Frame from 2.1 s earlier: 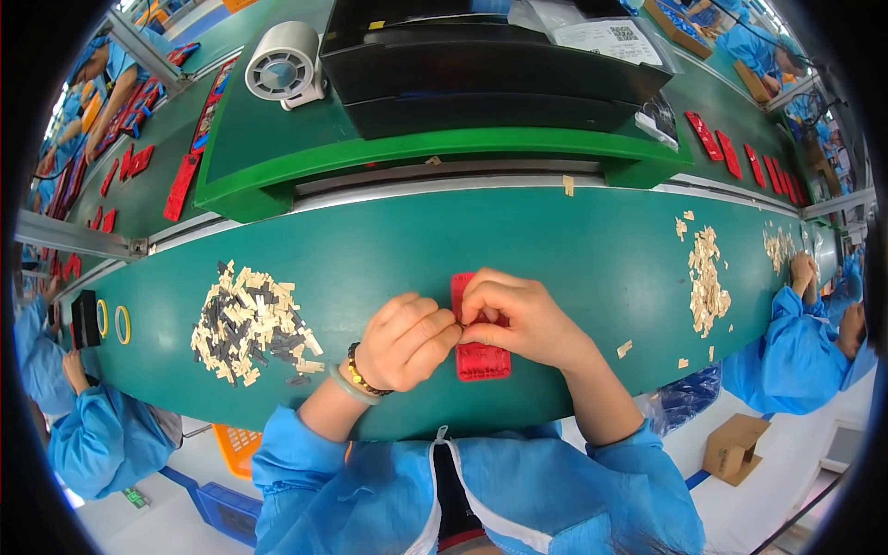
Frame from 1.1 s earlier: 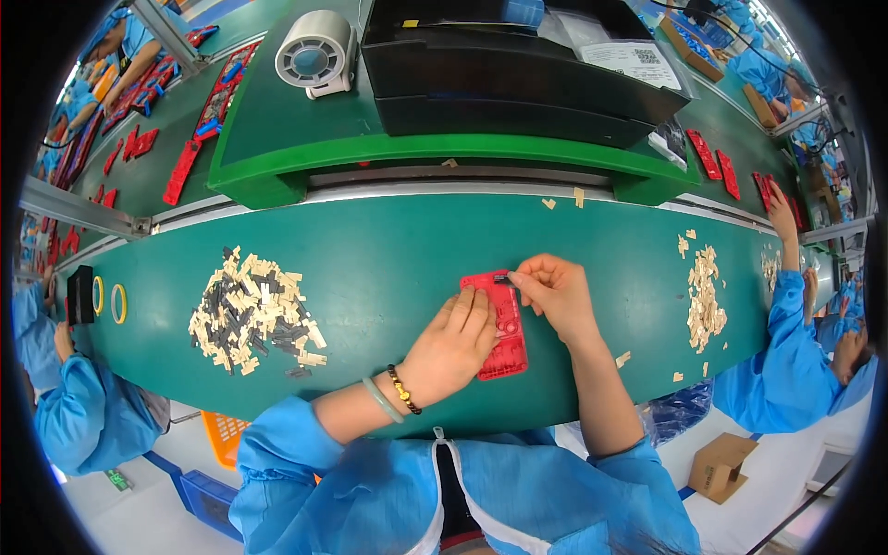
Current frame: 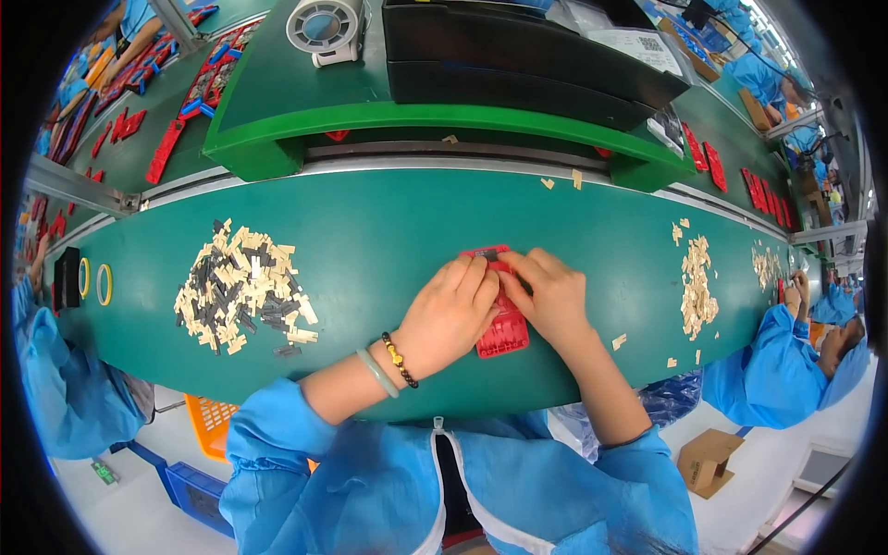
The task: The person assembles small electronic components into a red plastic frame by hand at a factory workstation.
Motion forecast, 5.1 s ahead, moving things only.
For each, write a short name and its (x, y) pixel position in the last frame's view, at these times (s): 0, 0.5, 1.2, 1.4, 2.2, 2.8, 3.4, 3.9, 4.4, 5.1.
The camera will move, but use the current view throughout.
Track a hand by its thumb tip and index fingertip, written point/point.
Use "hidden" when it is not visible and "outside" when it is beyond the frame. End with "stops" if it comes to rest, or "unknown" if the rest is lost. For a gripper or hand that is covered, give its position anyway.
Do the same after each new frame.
red plastic frame: (497, 302) (508, 319) (441, 143) (197, 118) stops
red plastic frame: (716, 166) (716, 166) (716, 166) (716, 166) (716, 166) (699, 159) (578, 258) (479, 293) stops
small black adhesive strip: hidden hidden hidden hidden hidden hidden hidden (438, 257) (452, 251) (465, 253)
left hand: (493, 309)/(493, 279) (506, 294)/(508, 258) (412, 178)/(428, 141) (375, 235)/(379, 181) (296, 273)/(288, 260) (257, 273)/(253, 273) (247, 252)/(248, 245) (421, 238)/(414, 226) (368, 231)/(370, 213) (375, 258)/(371, 231)
right hand: (506, 275)/(507, 258) (531, 264)/(535, 246) (580, 214)/(584, 184) (557, 172)/(562, 147) (582, 198)/(575, 181) (692, 179)/(692, 166) (571, 320)/(568, 314) (449, 283)/(446, 257) (468, 251)/(462, 238) (474, 253)/(473, 248)

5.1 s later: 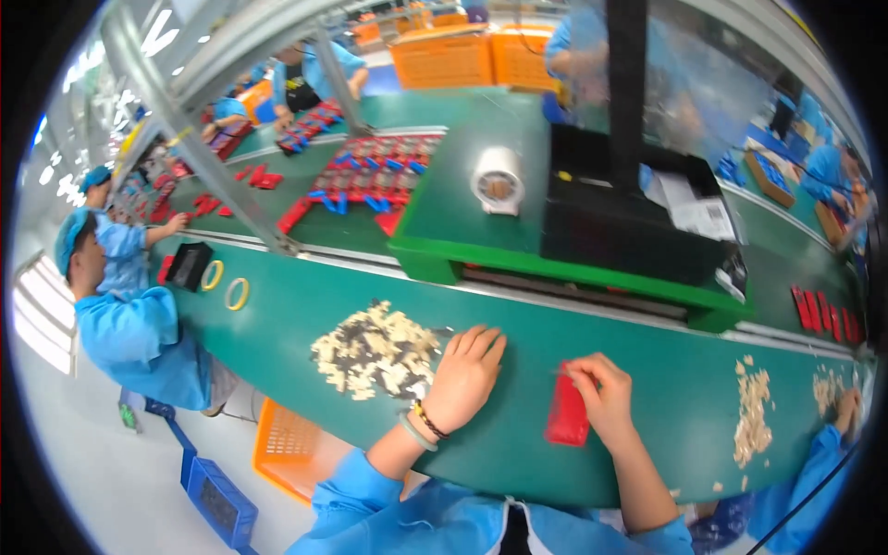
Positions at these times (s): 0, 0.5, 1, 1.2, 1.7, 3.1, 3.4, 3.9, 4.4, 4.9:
small black adhesive strip: (562, 370) (556, 375) (560, 371) (560, 383) (565, 394) (580, 361) (574, 364) (571, 366) (576, 372) hidden
beige backing paper: hidden hidden (565, 367) (560, 382) (641, 376) hidden (642, 377) (642, 377) (642, 377) hidden
left hand: (494, 362)/(496, 341) (547, 382)/(550, 376) (548, 384)/(558, 384) (555, 391)/(562, 385) (555, 404)/(562, 394) (561, 414)/(570, 390) (567, 415)/(571, 392) (569, 417)/(569, 398) (570, 415)/(573, 384) (583, 393)/(586, 364)
right hand: (568, 371)/(569, 368) (564, 380)/(565, 373) (571, 377)/(579, 363) (565, 387)/(567, 372) (645, 373)/(648, 367) (590, 359)/(591, 364) (580, 361)/(583, 365) (579, 364)/(582, 367) (583, 377)/(584, 367) (609, 394)/(618, 371)

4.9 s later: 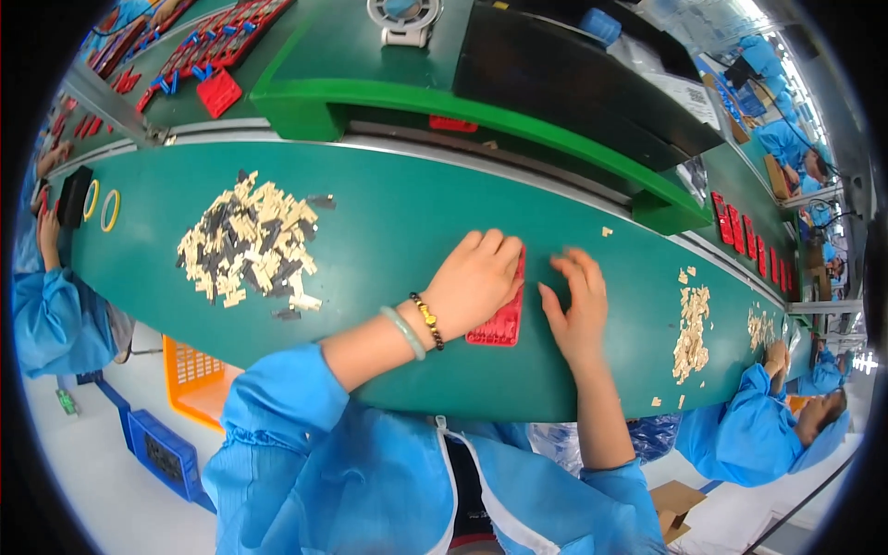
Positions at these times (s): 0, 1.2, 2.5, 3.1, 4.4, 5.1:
red plastic frame: (499, 298) (225, 63) stops
red plastic frame: hidden (548, 198) (360, 118) (360, 118) hidden hidden
red plastic frame: (737, 229) (737, 229) (726, 222) (507, 282) (499, 284) (499, 284)
small black adhesive strip: hidden hidden (445, 231) (503, 238) (488, 269) (490, 266)
left hand: (510, 284)/(515, 249) (310, 218)/(312, 200) (441, 239)/(442, 228) (491, 248)/(489, 253) (479, 281)/(480, 273) (475, 282)/(479, 274)
right hand: (542, 288)/(555, 262) (526, 250)/(519, 231) (720, 248)/(724, 237) (492, 339)/(500, 310) (497, 289)/(504, 272) (489, 295)/(494, 287)

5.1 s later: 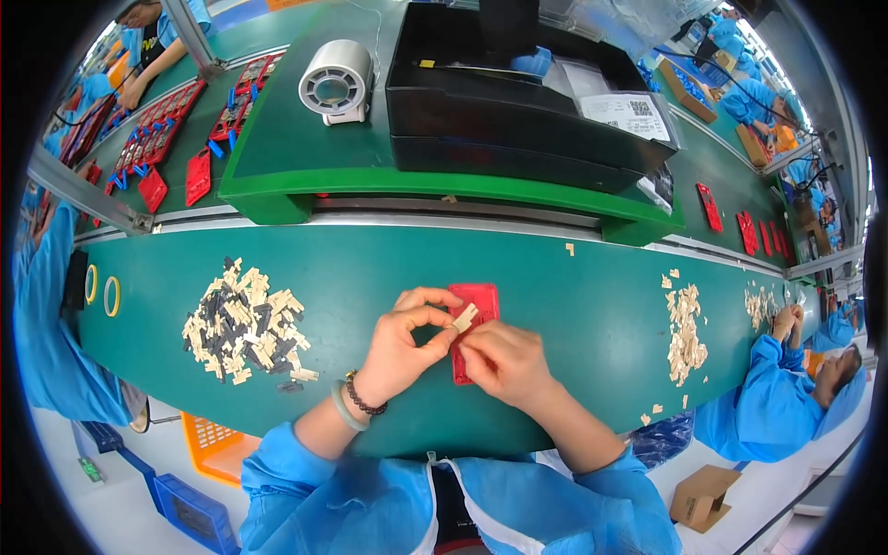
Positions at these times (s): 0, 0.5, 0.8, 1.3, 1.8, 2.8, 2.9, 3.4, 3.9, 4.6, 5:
small black adhesive strip: (463, 319) (480, 328) (482, 356) (482, 348) (480, 318) (481, 278) (480, 281) (471, 290) stops
beige backing paper: (466, 316) (480, 323) (561, 259) stops
left hand: (452, 336)/(455, 328) (464, 354)/(471, 346) (466, 364)/(472, 353) (456, 350)/(465, 340) (457, 332)/(464, 315) (450, 315)/(451, 281) (464, 331)/(467, 298) (474, 345)/(475, 316) stops
right hand: (467, 346)/(469, 339) (495, 322)/(494, 313) (526, 322)/(536, 309) (503, 354)/(511, 338) (483, 331)/(485, 311) (482, 284)/(488, 280) (489, 275)/(493, 279) (480, 287)/(483, 290) (480, 287)/(483, 289) (476, 287)/(482, 286) (487, 309)/(489, 298)

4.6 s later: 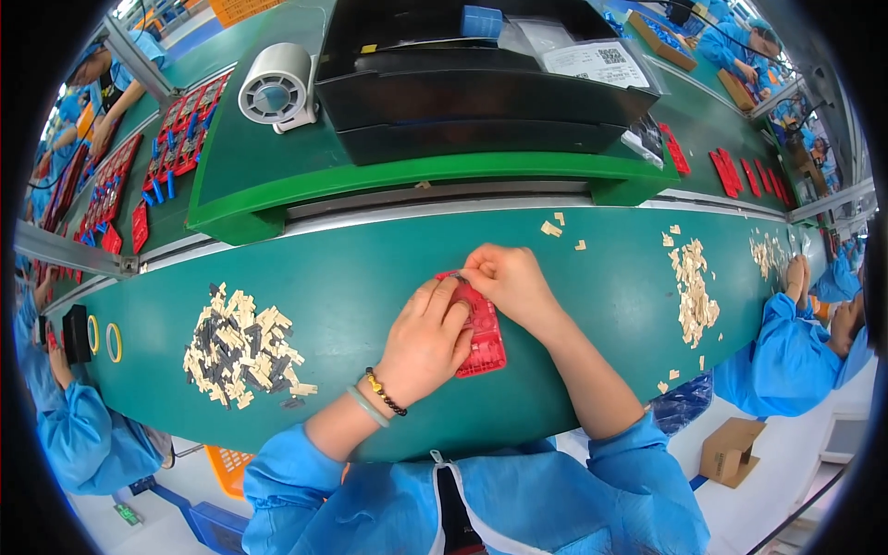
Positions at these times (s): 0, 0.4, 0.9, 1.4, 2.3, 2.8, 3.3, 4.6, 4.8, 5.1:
red plastic frame: (473, 325) (472, 321) (474, 321) (477, 324) (448, 377) hidden hidden hidden hidden hidden
red plastic frame: hidden hidden hidden hidden hidden hidden (495, 199) (531, 291) (478, 312) (469, 326)
small black adhesive strip: (459, 276) (464, 275) hidden hidden (467, 343) hidden hidden hidden hidden hidden
left hand: (465, 331)/(464, 303) (465, 332)/(462, 304) (470, 308)/(473, 279) (469, 302)/(474, 268) (437, 434)/(467, 412) (335, 308)/(320, 250) (256, 334)/(255, 323) (412, 292)/(433, 265) (425, 290)/(446, 265) (442, 296)/(449, 281)
right hand: (465, 272)/(471, 269) (479, 293)/(480, 281) (492, 314)/(495, 302) (482, 340)/(488, 318) (601, 259)/(615, 222) (520, 169)/(525, 158) (489, 215)/(493, 184) (538, 330)/(539, 318) (479, 354)/(476, 353) (454, 301)/(458, 288)

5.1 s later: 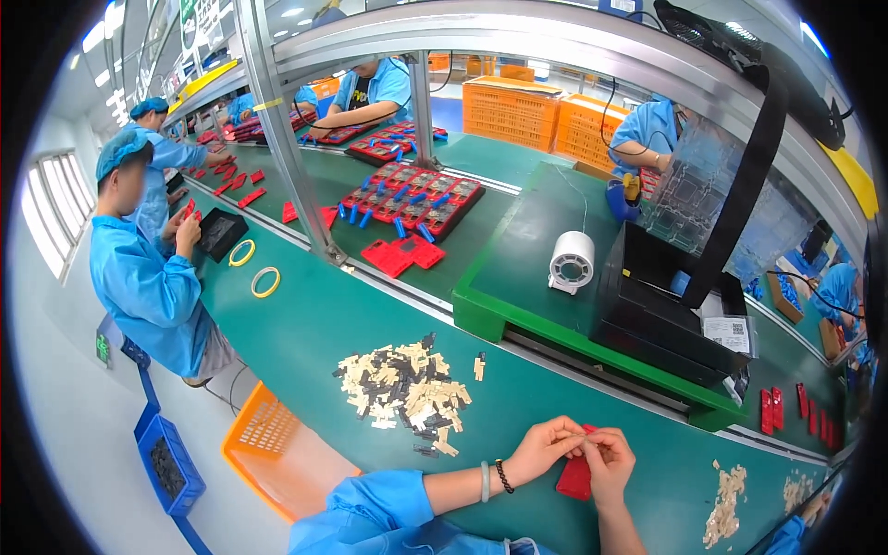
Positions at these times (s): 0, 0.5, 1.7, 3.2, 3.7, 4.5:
small black adhesive strip: (584, 438) (590, 450) (586, 463) (598, 436) (591, 438) hidden
left hand: (579, 440)/(586, 433) (581, 453)/(587, 454) (576, 465)/(583, 457) (576, 485)/(589, 453) stops
right hand: (585, 446)/(594, 439) (590, 452)/(599, 447) (578, 472)/(595, 464) (602, 434)/(604, 437) (598, 435)/(600, 438) (595, 435)/(599, 434)

